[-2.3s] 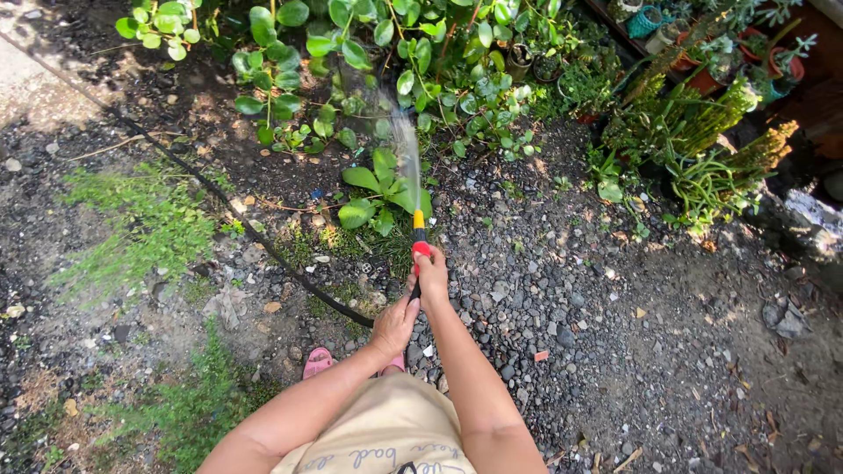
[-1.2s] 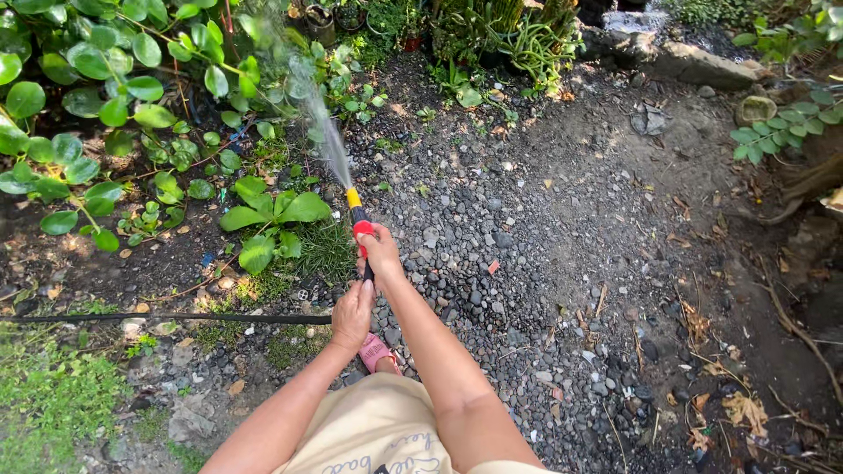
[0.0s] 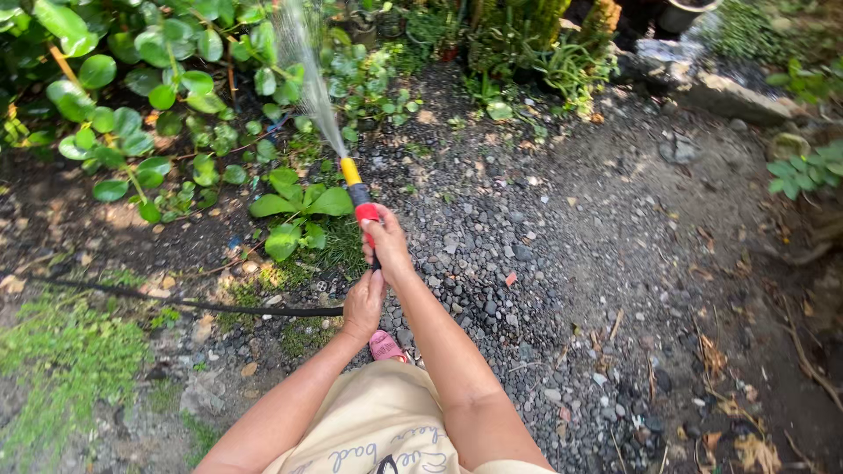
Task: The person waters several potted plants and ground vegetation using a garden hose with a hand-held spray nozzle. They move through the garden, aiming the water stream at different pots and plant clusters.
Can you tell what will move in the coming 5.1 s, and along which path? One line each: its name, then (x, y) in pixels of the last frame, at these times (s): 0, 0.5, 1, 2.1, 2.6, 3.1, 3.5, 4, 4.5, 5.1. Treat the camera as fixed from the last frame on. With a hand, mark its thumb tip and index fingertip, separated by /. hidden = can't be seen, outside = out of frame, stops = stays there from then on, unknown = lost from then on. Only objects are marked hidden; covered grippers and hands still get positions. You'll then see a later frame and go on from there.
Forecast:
black garden hose with red and yellow spray nozzle: (366, 212) (327, 185) (337, 203) (352, 259) (345, 281) (248, 250) (171, 311) (167, 282) (126, 244) (19, 212)
left hand: (377, 271)/(380, 286) (351, 251)/(358, 262) (352, 262)/(359, 273) (372, 292)/(373, 296) (361, 315)/(360, 314) (287, 320)/(298, 319) (241, 367)/(254, 353) (222, 361)/(243, 352) (174, 324)/(199, 322) (94, 288)/(131, 286)
right hand: (367, 224)/(370, 209) (327, 198)/(330, 173) (335, 213)/(337, 197) (352, 260)/(353, 261) (345, 277)/(348, 283) (250, 269)/(250, 239) (177, 324)/(169, 292) (172, 302)/(170, 271) (132, 256)/(133, 238) (30, 222)/(26, 202)

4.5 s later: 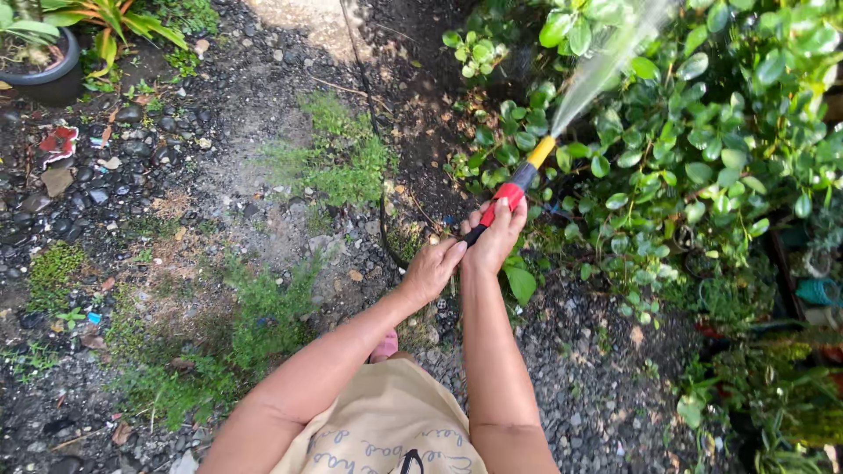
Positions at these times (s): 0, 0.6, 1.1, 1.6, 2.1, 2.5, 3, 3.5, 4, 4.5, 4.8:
black garden hose with red and yellow spray nozzle: (510, 194) (502, 128) (497, 101) (416, 42) (400, 38) (273, 107) (205, 87) (217, 73) (240, 48) (131, 47) (125, 55)
left hand: (462, 245)/(458, 257) (467, 186)/(466, 202) (454, 149)/(450, 169) (388, 112)/(395, 134) (371, 105)/(381, 122) (295, 147)/(313, 156) (239, 135)/(261, 146) (263, 101)/(286, 111) (283, 81)/(300, 86) (199, 69)/(225, 73) (194, 82)/(218, 81)
right hand: (503, 201)/(512, 194) (499, 137)/(507, 127) (492, 105)/(504, 102) (406, 48)/(425, 36) (393, 43)/(407, 37) (277, 110)/(282, 102) (208, 95)/(214, 85) (229, 82)/(221, 69) (245, 57)/(243, 50) (142, 55)/(132, 41) (136, 68)/(125, 58)

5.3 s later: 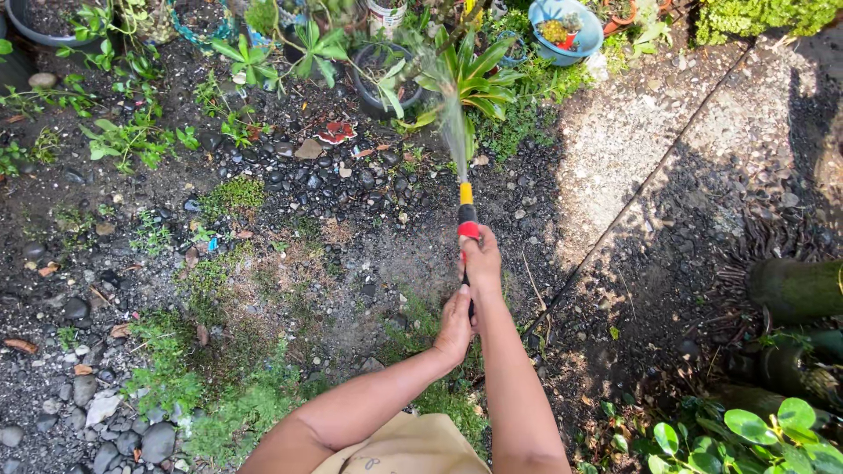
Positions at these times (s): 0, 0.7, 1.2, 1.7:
black garden hose with red and yellow spray nozzle: (469, 230) (528, 223) (529, 242) (568, 167)
left hand: (463, 288)/(475, 303) (519, 291)/(528, 309) (530, 294)/(537, 311) (558, 217)/(569, 230)
right hand: (461, 237)/(469, 225) (526, 236)/(534, 216) (526, 248)/(528, 241) (561, 174)/(566, 168)

